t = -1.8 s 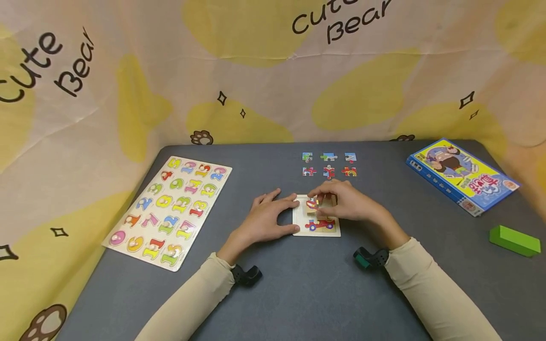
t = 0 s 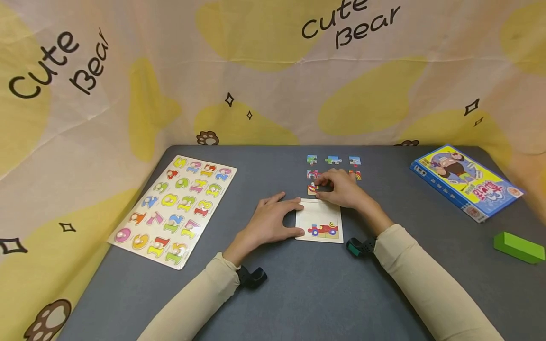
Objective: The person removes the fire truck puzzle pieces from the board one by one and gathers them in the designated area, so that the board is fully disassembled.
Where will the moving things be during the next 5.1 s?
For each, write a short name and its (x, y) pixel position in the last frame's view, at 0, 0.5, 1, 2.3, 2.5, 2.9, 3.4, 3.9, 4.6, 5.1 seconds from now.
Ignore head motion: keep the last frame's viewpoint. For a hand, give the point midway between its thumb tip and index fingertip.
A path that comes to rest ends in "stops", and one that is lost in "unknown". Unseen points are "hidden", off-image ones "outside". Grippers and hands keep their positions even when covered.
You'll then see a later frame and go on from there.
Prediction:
red edge puzzle piece with blue wheel: (316, 230) (316, 230) (316, 230) (317, 230) (318, 230) (317, 228) (317, 230) (317, 229) (321, 215) (326, 205)
right hand: (313, 191) (314, 189) (315, 218) (319, 229) (319, 229) (317, 231) (316, 233) (316, 232) (320, 217) (324, 209)

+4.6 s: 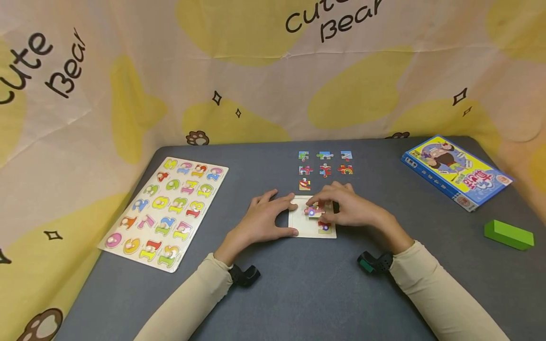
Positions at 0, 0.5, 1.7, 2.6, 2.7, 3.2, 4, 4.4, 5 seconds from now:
red edge puzzle piece with blue wheel: (313, 211) (318, 201) (327, 186) stops
right hand: (311, 213) (315, 205) (325, 187) (323, 187) (324, 187) (327, 187) (327, 185) (330, 179) (322, 206)

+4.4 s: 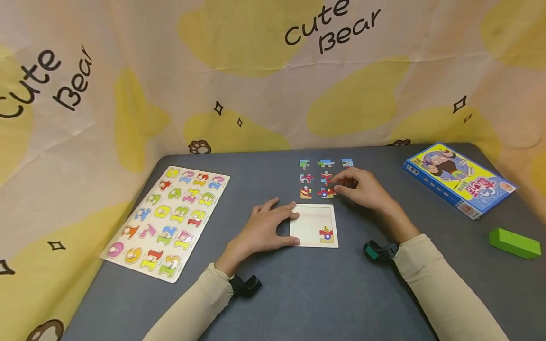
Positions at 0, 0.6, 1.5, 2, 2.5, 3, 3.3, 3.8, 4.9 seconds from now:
red and yellow corner puzzle piece with wheel: (326, 235) (326, 235) (327, 233) (327, 234) (327, 234) (326, 233) (326, 233) (326, 233) (333, 215)
right hand: (331, 187) (323, 214) (322, 235) (323, 236) (323, 236) (322, 236) (322, 238) (322, 238) (329, 217)

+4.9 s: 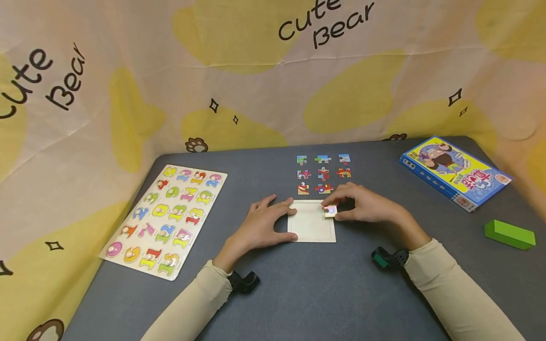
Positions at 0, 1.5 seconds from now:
red and yellow corner puzzle piece with wheel: (330, 210) (347, 191)
right hand: (326, 213) (341, 193)

